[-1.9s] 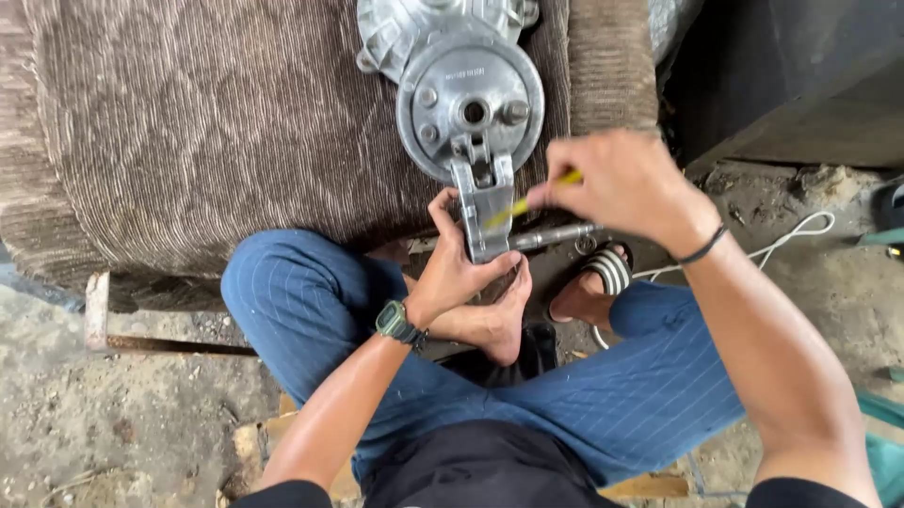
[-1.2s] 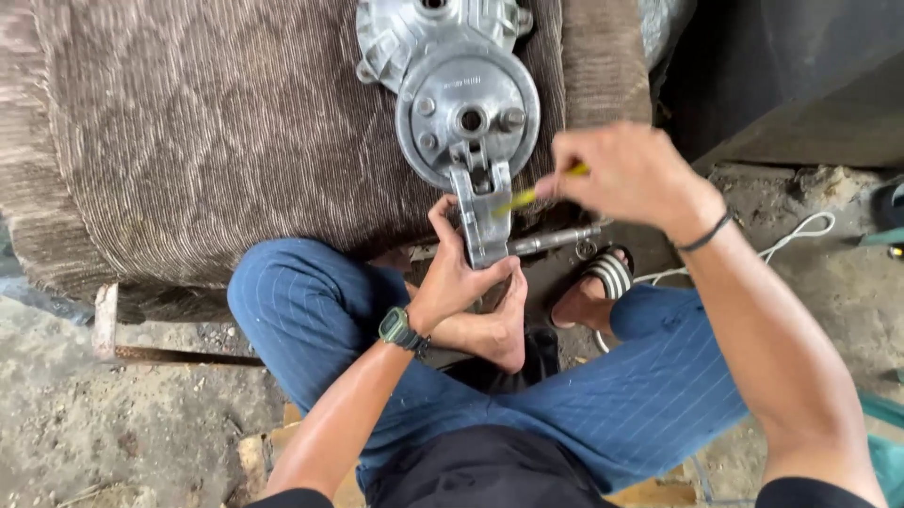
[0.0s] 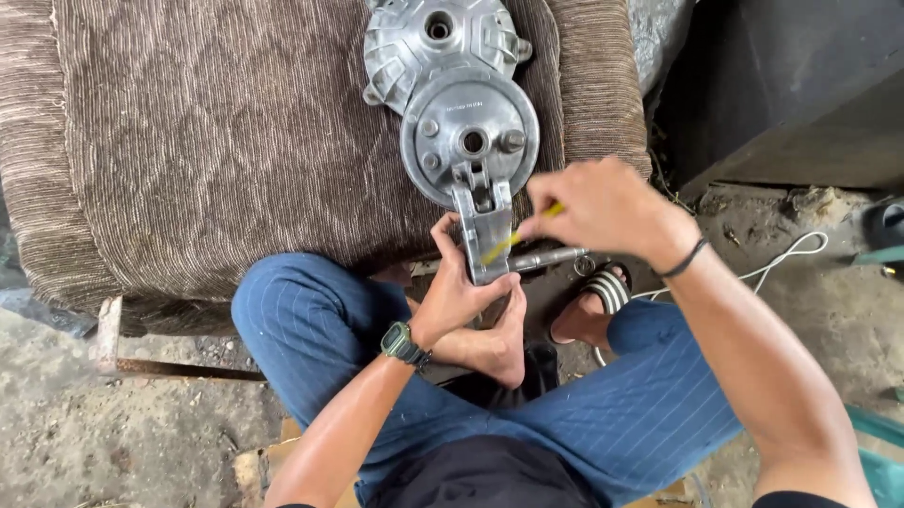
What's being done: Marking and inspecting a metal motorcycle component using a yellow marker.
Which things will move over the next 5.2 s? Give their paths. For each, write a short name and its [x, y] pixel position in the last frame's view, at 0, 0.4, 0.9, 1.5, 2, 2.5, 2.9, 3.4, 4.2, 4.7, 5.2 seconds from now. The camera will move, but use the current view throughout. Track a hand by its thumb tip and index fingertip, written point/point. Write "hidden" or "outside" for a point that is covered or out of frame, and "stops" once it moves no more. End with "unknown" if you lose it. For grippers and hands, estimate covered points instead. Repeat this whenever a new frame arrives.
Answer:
yellow marker: [528, 229] [532, 207] [532, 224] [539, 202] [555, 176] [559, 157] [534, 194] [556, 163] [560, 154] [548, 146] [541, 145]
right hand: [518, 238]/[551, 226] [529, 209]/[565, 195] [515, 232]/[547, 222] [502, 231]/[542, 201] [506, 204]/[538, 182] [515, 192]/[546, 174] [501, 238]/[527, 214] [514, 212]/[538, 184] [514, 203]/[541, 175] [508, 191]/[535, 167] [505, 190]/[530, 169]

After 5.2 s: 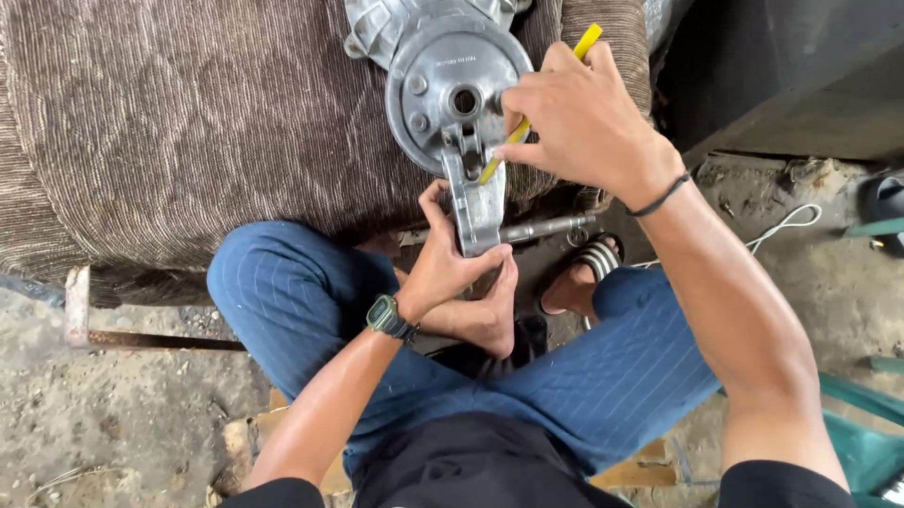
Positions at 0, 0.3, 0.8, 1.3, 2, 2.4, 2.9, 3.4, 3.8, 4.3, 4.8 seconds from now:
yellow marker: [538, 107] [526, 123] [511, 117] [514, 109] [499, 132] [507, 127] [502, 119] [499, 110] [483, 136] [473, 150] [479, 140]
right hand: [497, 157]/[525, 134] [485, 178]/[505, 148] [475, 180]/[483, 143] [480, 166]/[492, 137] [476, 192]/[480, 162] [476, 195]/[506, 159] [470, 187]/[488, 147] [477, 175]/[490, 138] [474, 192]/[476, 167] [468, 198]/[467, 172] [485, 192]/[469, 164]

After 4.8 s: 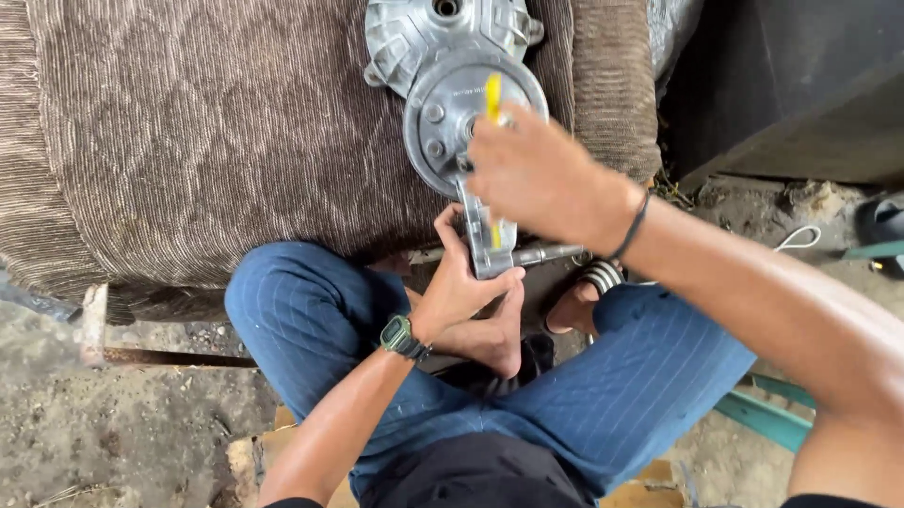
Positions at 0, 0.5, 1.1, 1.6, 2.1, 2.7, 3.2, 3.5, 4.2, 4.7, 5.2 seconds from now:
yellow marker: [494, 162] [496, 139] [483, 169] [499, 135] [500, 135] [504, 141] [501, 161] [523, 135] [532, 175] [545, 175] [548, 186]
left hand: [516, 270]/[471, 211] [515, 271]/[467, 212] [511, 272]/[461, 206] [519, 275]/[466, 212] [515, 270]/[465, 210] [515, 271]/[469, 212] [515, 274]/[461, 208] [515, 271]/[461, 206] [513, 285]/[456, 207] [499, 285]/[463, 224] [494, 269]/[454, 211]
right hand: [499, 213]/[483, 186] [490, 202]/[485, 164] [485, 224]/[481, 191] [485, 189]/[492, 157] [501, 173]/[497, 155] [486, 196]/[501, 164] [487, 207]/[508, 189] [492, 185]/[527, 158] [498, 219]/[514, 197] [499, 210]/[524, 196] [497, 205]/[522, 206]

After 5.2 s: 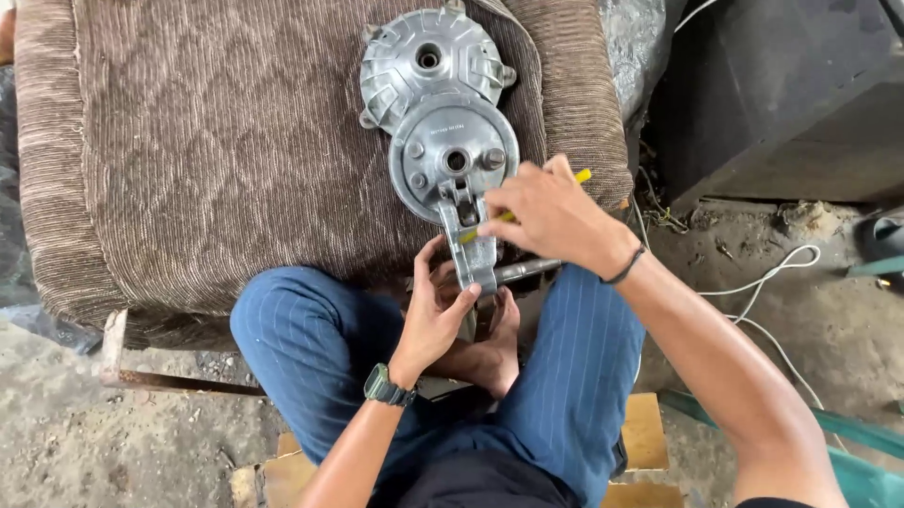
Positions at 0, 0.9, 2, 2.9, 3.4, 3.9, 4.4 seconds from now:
yellow marker: [523, 207] [534, 238] [533, 234] [526, 241] [532, 250] [532, 263] [523, 266]
left hand: [477, 286]/[440, 235] [474, 290]/[442, 236] [486, 283]/[456, 243] [486, 281]/[459, 249] [490, 279]/[463, 257] [500, 284]/[458, 251] [509, 291]/[457, 250]
right hand: [476, 226]/[501, 227] [486, 254]/[512, 247] [487, 225]/[514, 238] [485, 235]/[507, 247] [487, 242]/[509, 254] [488, 259]/[516, 274] [487, 261]/[509, 274]

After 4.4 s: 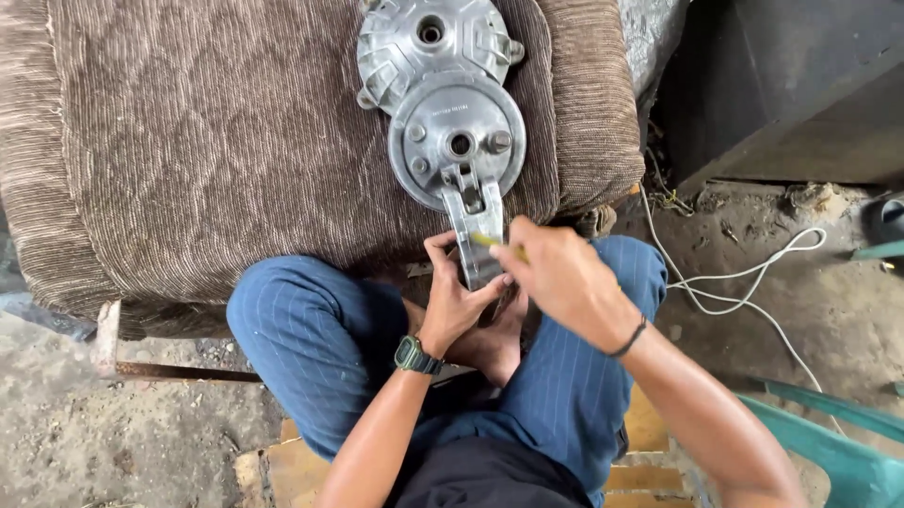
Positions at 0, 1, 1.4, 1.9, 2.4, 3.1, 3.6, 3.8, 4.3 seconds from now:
right hand: [497, 252]/[519, 264] [498, 224]/[523, 247] [483, 242]/[512, 253] [482, 248]/[509, 260] [478, 240]/[505, 263] [479, 241]/[503, 261] [487, 237]/[509, 258] [482, 249]/[504, 264] [479, 237]/[513, 257]

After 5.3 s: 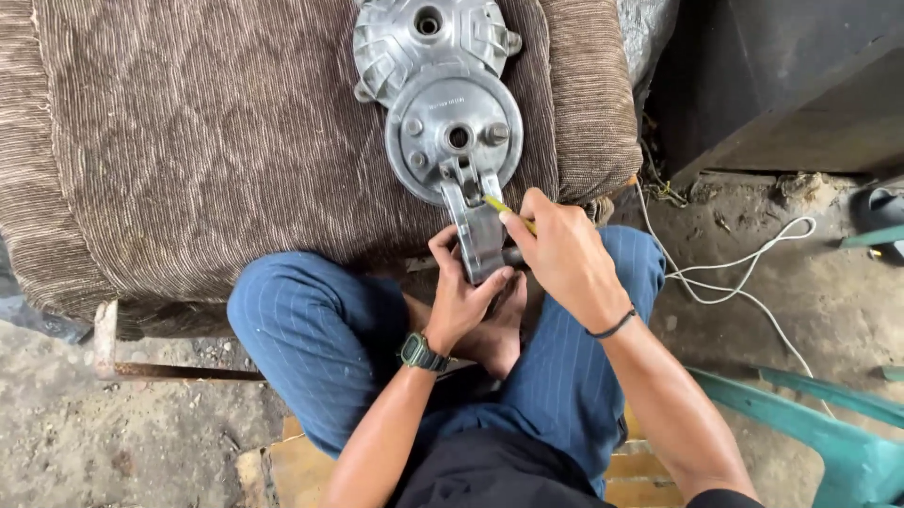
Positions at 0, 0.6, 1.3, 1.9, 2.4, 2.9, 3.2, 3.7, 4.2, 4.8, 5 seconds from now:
yellow marker: [538, 234] [529, 250] [531, 250] [537, 230] [534, 232] [538, 235] [530, 245] [526, 254] [529, 257] [538, 238] [535, 241]
right hand: [506, 221]/[531, 233] [492, 235]/[518, 253] [486, 234]/[514, 250] [505, 212]/[530, 230] [500, 219]/[526, 232] [500, 218]/[522, 239] [492, 230]/[513, 249] [485, 244]/[510, 257] [489, 246]/[518, 260] [506, 226]/[534, 238] [501, 231]/[527, 247]

